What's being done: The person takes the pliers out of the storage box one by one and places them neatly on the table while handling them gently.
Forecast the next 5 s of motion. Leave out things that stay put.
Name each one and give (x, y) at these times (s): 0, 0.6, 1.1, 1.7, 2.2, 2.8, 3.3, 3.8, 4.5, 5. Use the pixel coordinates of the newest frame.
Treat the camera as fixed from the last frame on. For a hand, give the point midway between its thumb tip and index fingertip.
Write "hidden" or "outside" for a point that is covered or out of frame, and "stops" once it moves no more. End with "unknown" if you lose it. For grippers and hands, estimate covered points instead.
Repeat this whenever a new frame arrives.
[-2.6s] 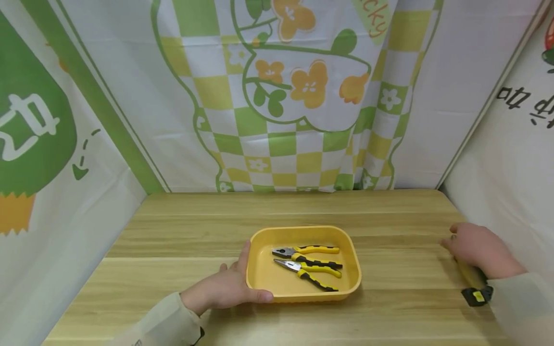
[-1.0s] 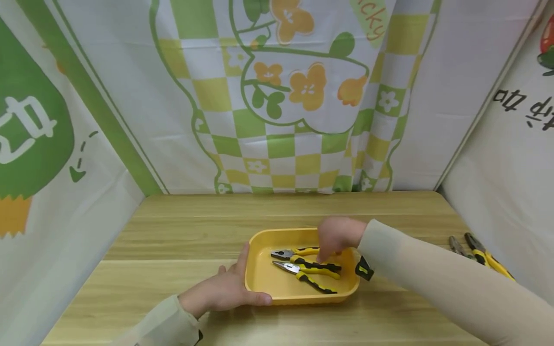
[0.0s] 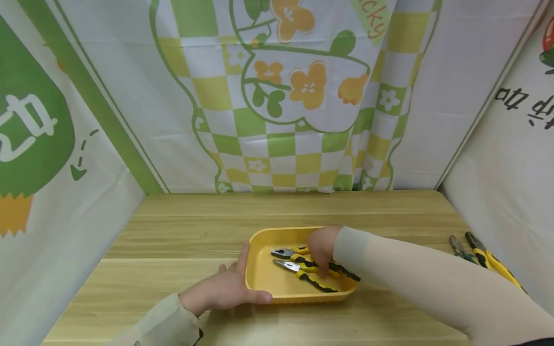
yellow and black combination pliers: (300, 255) (299, 254) (298, 253) (299, 253) (299, 253) (300, 246) (301, 244) (302, 240) (311, 218) (335, 192)
right hand: (313, 267) (313, 266) (313, 266) (316, 269) (318, 261) (313, 239) (314, 236) (324, 234) (332, 231) (350, 215)

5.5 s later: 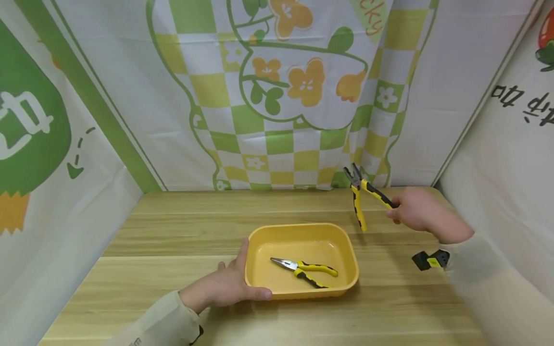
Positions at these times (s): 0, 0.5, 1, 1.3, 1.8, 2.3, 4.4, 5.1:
yellow and black combination pliers: (364, 191) (370, 221) (376, 236) (378, 244) (379, 246) (373, 245) (437, 251) (437, 249)
right hand: (379, 216) (387, 240) (393, 252) (393, 261) (392, 258) (358, 246) (423, 263) (418, 256)

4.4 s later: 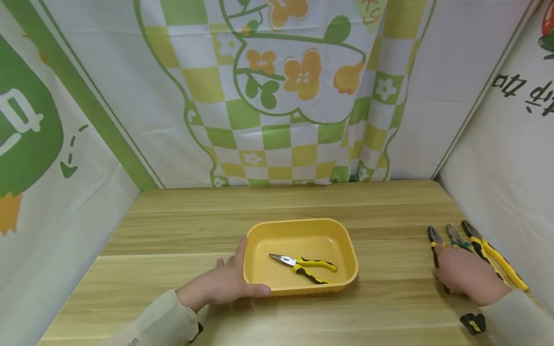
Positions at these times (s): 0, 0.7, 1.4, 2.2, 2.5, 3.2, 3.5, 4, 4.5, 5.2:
yellow and black needle-nose pliers: (301, 264) (301, 264) (301, 264) (301, 264) (301, 264) (302, 264) (301, 265) (300, 264) (299, 262) (295, 253)
right hand: (423, 258) (418, 250) (340, 218) (316, 267) (315, 265) (318, 264) (318, 263) (313, 257) (314, 253) (310, 249)

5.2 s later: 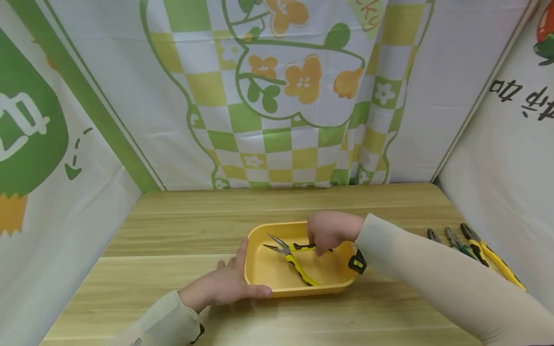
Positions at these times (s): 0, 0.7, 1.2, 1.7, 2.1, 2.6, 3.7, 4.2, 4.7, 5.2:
yellow and black needle-nose pliers: (295, 255) (315, 217) (363, 203) (376, 244) (377, 253) (380, 256) (389, 253) (408, 254) (417, 255) (417, 255)
right hand: (310, 250) (328, 224) (372, 218) (388, 250) (391, 261) (386, 265) (379, 272) (397, 273) (404, 275) (403, 272)

